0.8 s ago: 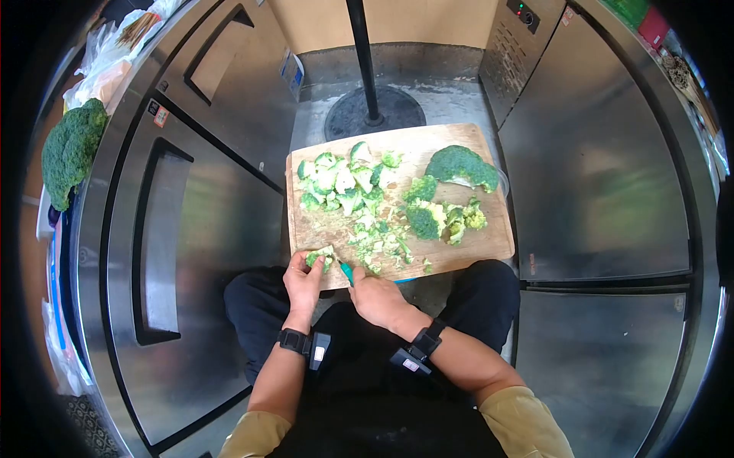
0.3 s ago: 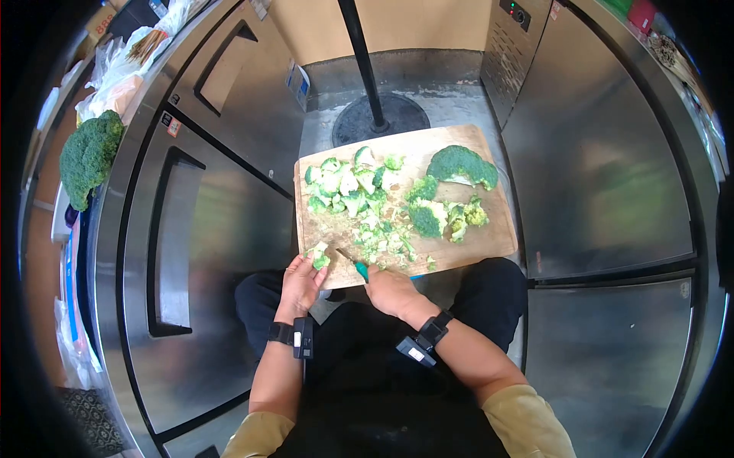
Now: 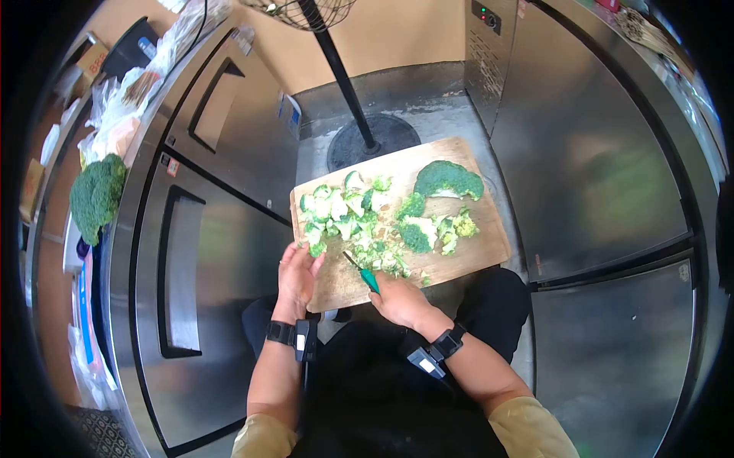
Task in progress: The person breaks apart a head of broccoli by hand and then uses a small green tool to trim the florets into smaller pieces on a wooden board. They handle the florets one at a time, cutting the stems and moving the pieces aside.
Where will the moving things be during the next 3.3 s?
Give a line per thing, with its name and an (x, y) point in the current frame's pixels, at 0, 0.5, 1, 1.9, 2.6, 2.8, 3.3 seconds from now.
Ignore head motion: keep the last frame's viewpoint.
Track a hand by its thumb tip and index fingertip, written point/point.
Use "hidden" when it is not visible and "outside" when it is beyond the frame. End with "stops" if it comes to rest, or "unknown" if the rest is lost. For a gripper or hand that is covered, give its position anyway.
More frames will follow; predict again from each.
small green-handled knife: (366, 276) (374, 271) (406, 257) (482, 218) (360, 245) (361, 247) (346, 295)
broccoli floret with pale stem: (412, 206) (412, 206) (412, 206) (404, 202) (345, 274) (325, 279) (333, 283)
left hand: (304, 243)/(306, 240) (360, 186)/(356, 174) (363, 188)/(357, 172) (404, 212)/(400, 200) (340, 278)/(341, 265) (322, 283)/(318, 273) (331, 287)/(324, 281)
right hand: (374, 294)/(383, 285) (384, 288)/(392, 280) (412, 275)/(420, 270) (472, 225)/(469, 224) (360, 275)/(363, 252) (358, 274)/(363, 264) (350, 313)/(363, 304)

